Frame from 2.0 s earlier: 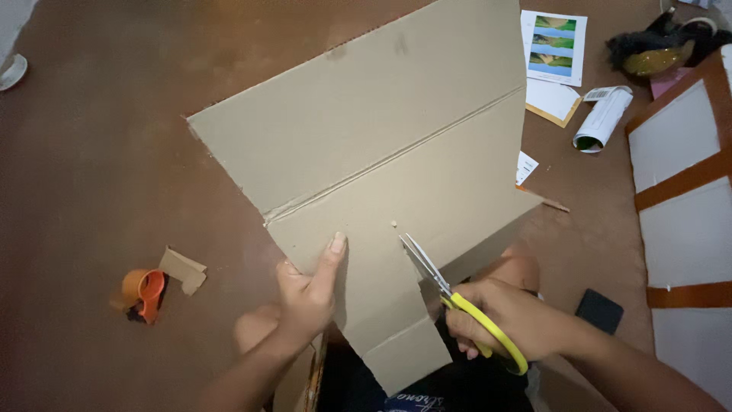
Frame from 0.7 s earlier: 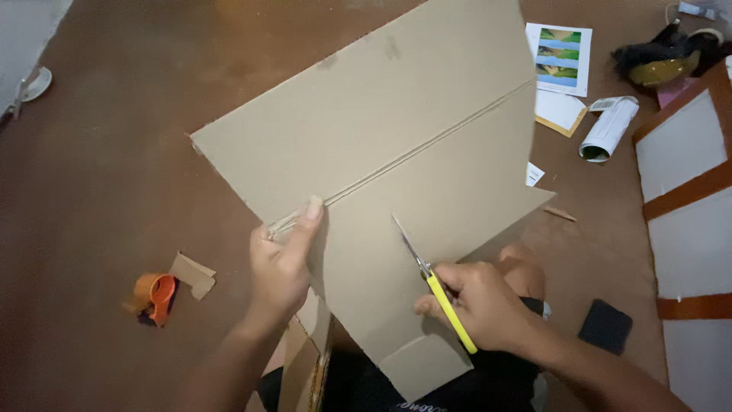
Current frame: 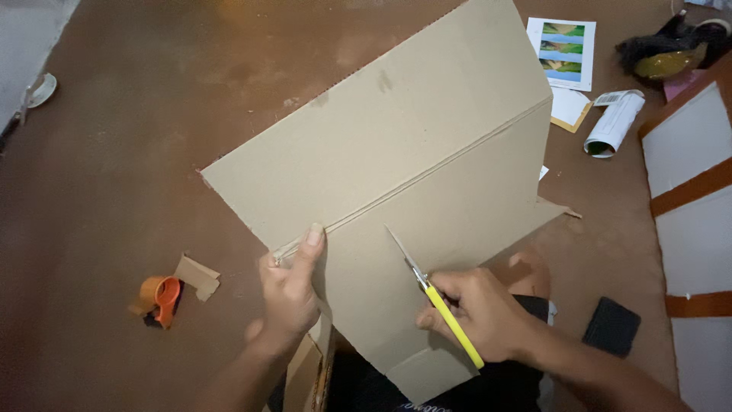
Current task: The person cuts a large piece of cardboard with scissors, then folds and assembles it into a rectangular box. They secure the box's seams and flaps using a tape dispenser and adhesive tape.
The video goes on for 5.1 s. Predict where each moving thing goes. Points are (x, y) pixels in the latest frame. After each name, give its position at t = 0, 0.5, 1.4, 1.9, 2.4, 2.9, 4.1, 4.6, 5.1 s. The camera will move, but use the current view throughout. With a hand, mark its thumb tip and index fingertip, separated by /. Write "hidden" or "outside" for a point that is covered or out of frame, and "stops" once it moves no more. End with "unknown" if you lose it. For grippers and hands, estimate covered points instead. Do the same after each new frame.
yellow-handled scissors: (430, 291) (423, 297) (423, 286) (433, 285) (421, 273) (416, 257) (414, 254) (424, 247) (424, 239)
cardboard sheet with pink print: (389, 200) (382, 203) (395, 211) (403, 221) (394, 225) (386, 213) (389, 217) (398, 233) (396, 239)
left hand: (314, 233)/(325, 263) (309, 235)/(316, 267) (323, 241)/(332, 271) (333, 251)/(347, 271) (341, 252)/(354, 267) (335, 243)/(347, 248) (333, 249)/(347, 258) (345, 257)/(358, 258) (351, 261)/(365, 263)
right hand: (414, 318)/(443, 320) (412, 316)/(428, 331) (410, 310)/(426, 317) (421, 313)/(438, 317) (406, 291)/(426, 308) (398, 279)/(428, 287) (400, 274)/(416, 293) (408, 266)/(425, 287) (416, 248)/(423, 278)

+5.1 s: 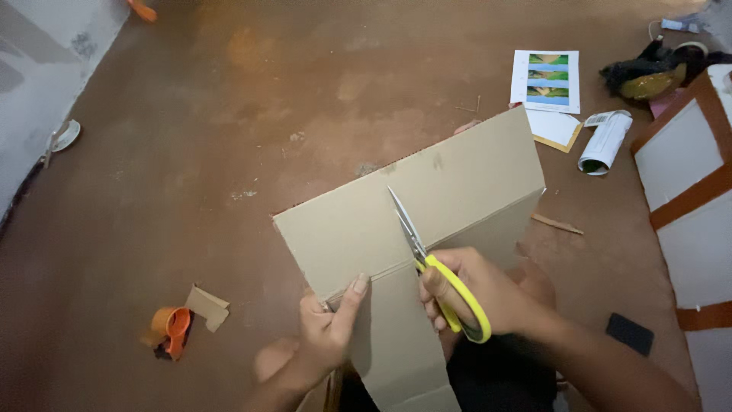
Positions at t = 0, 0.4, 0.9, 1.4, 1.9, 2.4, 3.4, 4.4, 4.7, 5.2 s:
yellow-handled scissors: (429, 262) (427, 256) (437, 245) (448, 136) (505, 156) (516, 231) stops
cardboard sheet with pink print: (400, 261) (394, 263) (389, 259) (407, 184) (346, 177) (334, 219) (354, 308) (346, 345) (334, 347) (356, 351)
long taped cardboard box: (325, 394) (325, 394) (325, 394) (325, 394) (325, 394) (325, 394) (228, 398) (259, 392) (257, 393) (256, 372)
left hand: (358, 284)/(372, 286) (360, 281)/(373, 282) (384, 279)/(390, 287) (406, 177)/(407, 187) (300, 143)/(310, 135) (263, 203)/(275, 189) (309, 350)/(339, 321) (310, 398)/(319, 357) (302, 406)/(312, 372) (289, 372)/(313, 364)
right hand: (420, 269)/(428, 299) (415, 261)/(424, 294) (435, 236)/(435, 269) (442, 130)/(445, 172) (478, 154)/(504, 172) (446, 228)/(445, 192) (368, 305)/(346, 256) (364, 346)/(340, 306) (349, 346)/(325, 314) (344, 351)/(323, 316)

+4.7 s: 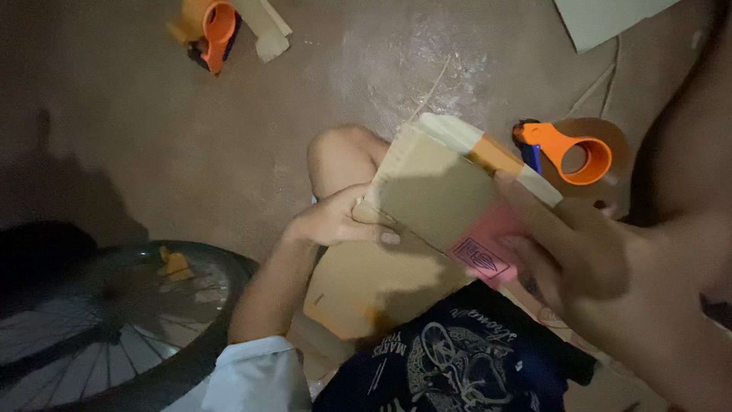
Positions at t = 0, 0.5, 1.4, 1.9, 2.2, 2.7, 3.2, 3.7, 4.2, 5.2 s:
cardboard sheet with pink print: (492, 235) (500, 239) (543, 226) (542, 215) (552, 213) (562, 216) (532, 219) outside (576, 146) (537, 181)
long taped cardboard box: (383, 269) (387, 263) (374, 241) (367, 236) (378, 238) (381, 241) (357, 233) (361, 204) (381, 235) (384, 244)
left hand: (388, 241)/(408, 204) (386, 198)/(411, 195) (373, 158)/(393, 148) (361, 154)/(364, 162) (366, 164)/(389, 153) (369, 148)/(400, 154) (339, 154)/(347, 172) (337, 135)/(364, 140) (375, 147)/(401, 147) (376, 182)/(402, 170)
right hand: (515, 245)/(506, 181) (502, 247)/(499, 180) (519, 222)/(603, 172) (538, 215)/(607, 166) (552, 209)/(608, 158) (551, 215)/(610, 159) (551, 229)/(621, 174) outside (631, 197)/(633, 156) (576, 211)/(561, 174)

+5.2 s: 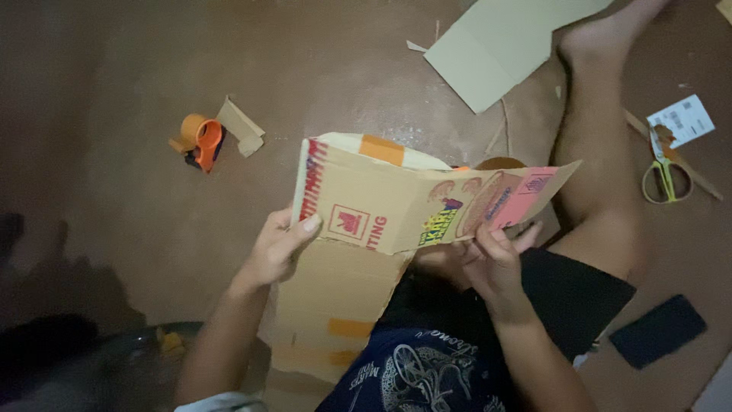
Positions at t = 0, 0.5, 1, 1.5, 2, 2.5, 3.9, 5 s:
cardboard sheet with pink print: (440, 206) (445, 216) (683, 227) (458, 212) (461, 212) (466, 219) (475, 218) (459, 224)
long taped cardboard box: (337, 280) (335, 275) (366, 260) (356, 274) (356, 267) (359, 273) (358, 267) (366, 268)
left hand: (310, 222)/(334, 213) (298, 221)/(320, 215) (349, 214)/(359, 201) (359, 245)/(363, 205) (355, 221)/(369, 206) (352, 221)/(365, 215) (325, 231)/(341, 207) (353, 275)/(360, 200)
right hand: (484, 227)/(471, 202) (490, 254)/(492, 235) (722, 213)/outside (500, 218)/(482, 168) (499, 216)/(474, 167) (482, 218)/(475, 154) (457, 210)/(481, 179) (482, 221)/(490, 195)

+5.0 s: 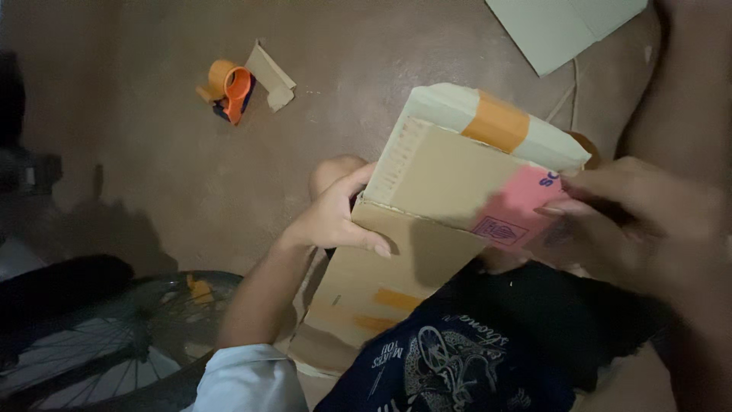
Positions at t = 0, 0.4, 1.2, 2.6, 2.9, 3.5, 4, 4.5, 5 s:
cardboard sheet with pink print: (520, 212) (529, 220) (520, 220) (523, 218) (517, 227) (495, 213) (543, 219) (524, 217) (507, 235)
long taped cardboard box: (400, 246) (404, 240) (402, 244) (394, 243) (392, 245) (384, 239) (411, 243) (409, 239) (402, 249)
left hand: (386, 253)/(399, 169) (390, 237)/(402, 171) (393, 196)/(406, 177) (392, 198)/(398, 170) (392, 210)/(402, 176) (371, 187)/(384, 157) (407, 190)/(420, 169) (407, 185)/(417, 170) (383, 204)/(399, 169)
right hand: (551, 212)/(568, 180) (541, 217)/(559, 188) (524, 209)/(558, 175) (501, 241)/(498, 218) (493, 244)/(499, 215) (498, 242)/(483, 208) (572, 217)/(612, 193) (546, 219)/(563, 197) (562, 246)/(548, 225)

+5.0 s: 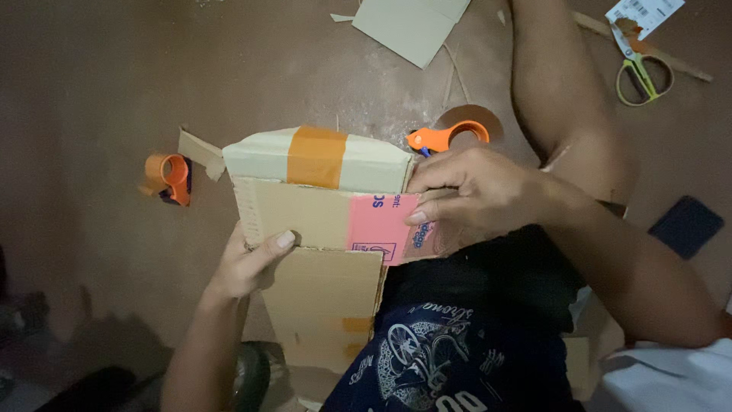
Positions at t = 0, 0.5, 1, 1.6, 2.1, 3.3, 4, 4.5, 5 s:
cardboard sheet with pink print: (389, 227) (378, 228) (365, 195) (335, 200) (334, 200) (336, 147) (270, 152) (320, 154) (298, 142)
long taped cardboard box: (320, 269) (317, 271) (316, 257) (318, 257) (322, 257) (333, 236) (318, 252) (347, 255) (350, 238)
left hand: (284, 239)/(296, 203) (280, 236)/(292, 197) (283, 221)/(292, 203) (287, 226)/(297, 214) (292, 221)/(305, 199) (300, 225)/(302, 163) (286, 264)/(266, 188) (347, 289)/(288, 192) (355, 252)/(327, 196)
right hand: (414, 222)/(406, 208) (407, 218)/(419, 182) (381, 247)/(405, 200) (361, 250)/(392, 189) (367, 241)/(377, 194) (393, 192)/(397, 158) (394, 171)/(393, 129) (370, 133)/(350, 117) (388, 127)/(357, 122)

